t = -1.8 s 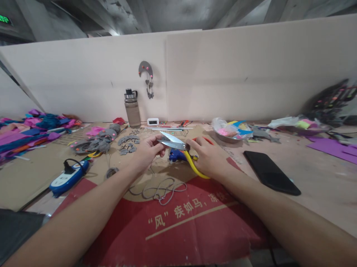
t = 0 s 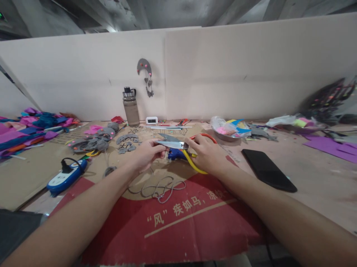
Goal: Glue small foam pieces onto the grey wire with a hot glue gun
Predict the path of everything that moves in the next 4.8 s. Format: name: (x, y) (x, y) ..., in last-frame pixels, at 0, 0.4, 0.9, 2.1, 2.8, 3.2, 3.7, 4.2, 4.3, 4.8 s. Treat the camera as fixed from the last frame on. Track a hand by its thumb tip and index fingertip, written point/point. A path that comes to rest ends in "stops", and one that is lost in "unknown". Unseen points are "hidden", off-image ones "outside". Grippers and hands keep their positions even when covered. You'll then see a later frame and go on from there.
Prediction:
scissors with yellow and red handles: (184, 147) (184, 146) (184, 147) (184, 147) (188, 143) (190, 140) (185, 145) stops
left hand: (169, 148)/(171, 148) (170, 148)/(170, 148) (169, 148)/(169, 149) (167, 148)/(169, 146) (167, 149)/(164, 148) (166, 143)/(167, 142) (166, 143)/(167, 145) (166, 143)/(167, 144) (166, 143)/(167, 145) (165, 140)/(167, 140)

